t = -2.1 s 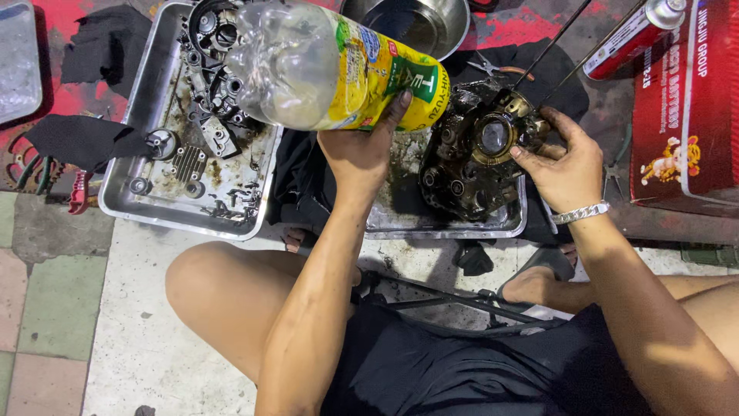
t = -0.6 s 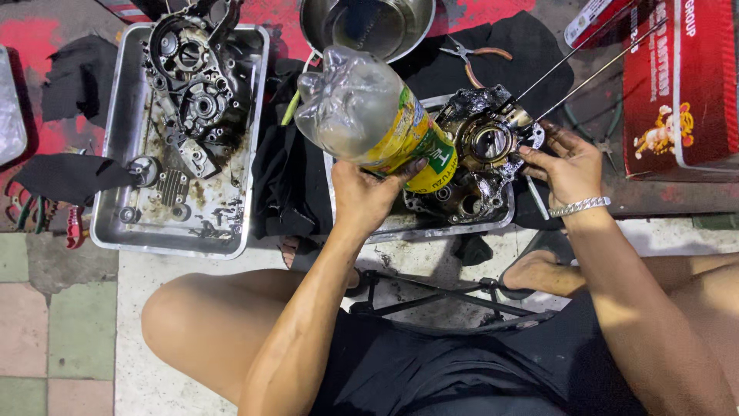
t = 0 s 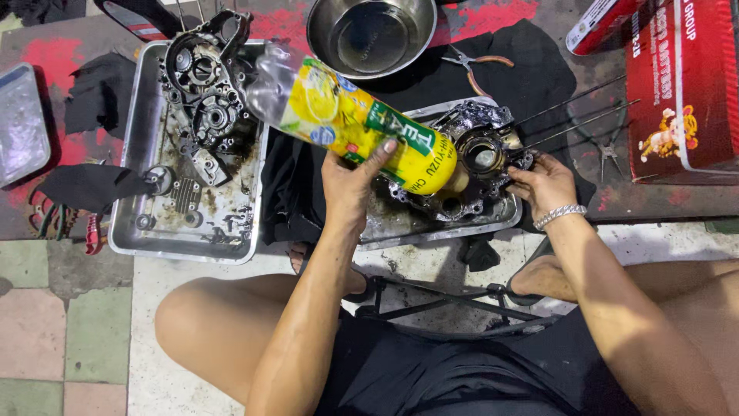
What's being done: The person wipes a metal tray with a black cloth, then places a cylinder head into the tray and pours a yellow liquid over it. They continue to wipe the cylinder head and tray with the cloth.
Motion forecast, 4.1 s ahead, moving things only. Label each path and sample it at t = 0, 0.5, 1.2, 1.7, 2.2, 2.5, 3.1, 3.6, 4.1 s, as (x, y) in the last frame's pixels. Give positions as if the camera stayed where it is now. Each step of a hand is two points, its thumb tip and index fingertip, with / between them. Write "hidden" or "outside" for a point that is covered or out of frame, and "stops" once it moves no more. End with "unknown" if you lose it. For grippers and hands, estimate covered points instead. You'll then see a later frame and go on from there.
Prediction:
plastic bottle with yellow label: (356, 121) (372, 165) (476, 130) outside outside outside outside outside outside
oily engine casing with long studs: (468, 159) (463, 175) (442, 198) (445, 173) (447, 166) (447, 165) (453, 176) (464, 181) (464, 181)
black wiping cloth: (291, 185) (291, 185) (291, 185) (291, 185) (291, 185) (291, 185) (287, 176) (286, 169) (306, 166)
left hand: (389, 147)/(370, 128) (344, 130)/(374, 128) (398, 159)/(413, 171) (417, 193)/(410, 189) (422, 193)/(413, 189) (425, 188)/(414, 184) (326, 197)/(311, 186) (272, 151)/(258, 149) (284, 163)/(278, 155)
right hand: (514, 171)/(519, 155) (500, 208)/(516, 187) (452, 153)/(494, 96) outside outside (478, 44)/(534, 4) (510, 189)/(534, 150) (496, 93)/(517, 69) (476, 37)/(515, 12)

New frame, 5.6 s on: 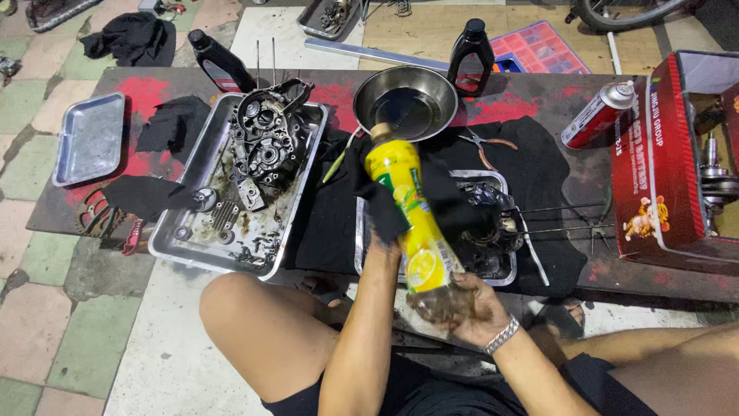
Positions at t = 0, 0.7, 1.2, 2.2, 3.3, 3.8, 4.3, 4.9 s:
plastic bottle with yellow label: (413, 220) (412, 199) (452, 154) (486, 207) hidden (497, 79) stops
oily engine casing with long studs: (485, 222) (485, 222) (485, 222) (485, 222) (485, 222) (485, 222) (485, 222) (454, 204)
black wiping cloth: (445, 199) (409, 190) (425, 209) (387, 198) (383, 187) (375, 191) (370, 206) (338, 188)
left hand: (401, 188)/(403, 184) (425, 207)/(420, 196) (442, 235)/(433, 207) (384, 194)/(398, 190) (382, 185)/(388, 186) (383, 192)/(364, 193) (371, 210)/(351, 205) (335, 205)/(321, 191)
right hand: (441, 289)/(429, 277) (427, 276)/(467, 229) (509, 195)/(542, 145) (600, 177)/(604, 203) unknown

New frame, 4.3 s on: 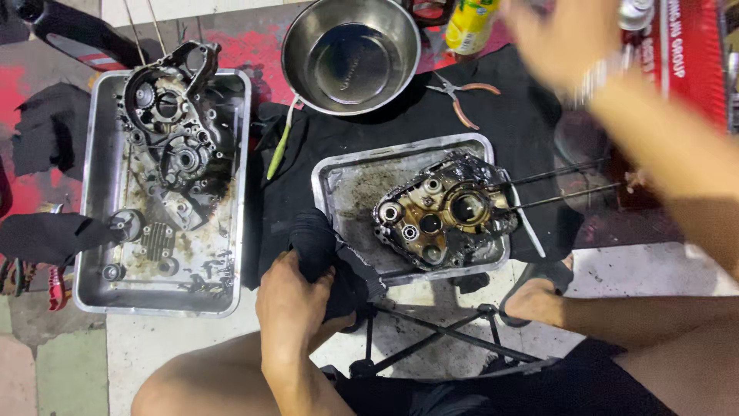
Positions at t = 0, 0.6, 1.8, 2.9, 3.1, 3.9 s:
oily engine casing with long studs: (445, 213) (432, 215) (436, 206) (394, 241) (393, 247) (420, 249)
black wiping cloth: (329, 260) (278, 252) (271, 253) (280, 245) (277, 250) (537, 143)
left hand: (331, 271)/(305, 264) (280, 291)/(258, 270) (274, 286)/(250, 271) (286, 281)/(261, 265) (287, 280)/(258, 266) (538, 129)/(510, 100)

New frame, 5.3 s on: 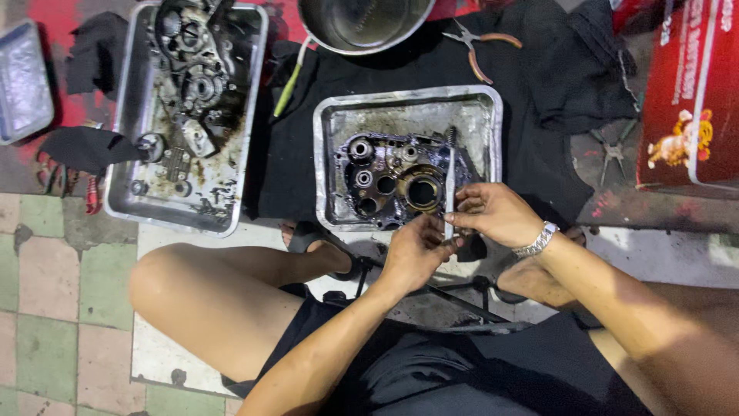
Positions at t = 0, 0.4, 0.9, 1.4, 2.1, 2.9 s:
white toothbrush: (449, 191) (423, 194) (367, 172) (372, 180) (371, 188) (357, 216)
left hand: (463, 244)/(445, 236) (430, 247)/(418, 228) (353, 208)/(357, 181) (360, 223)/(366, 194) (365, 226)/(368, 198) (328, 239)/(341, 228)
right hand: (450, 221)/(452, 208) (431, 226)/(432, 204) (455, 218)/(476, 168) (436, 236)/(470, 167) (435, 234)/(467, 166) (435, 238)/(463, 169)

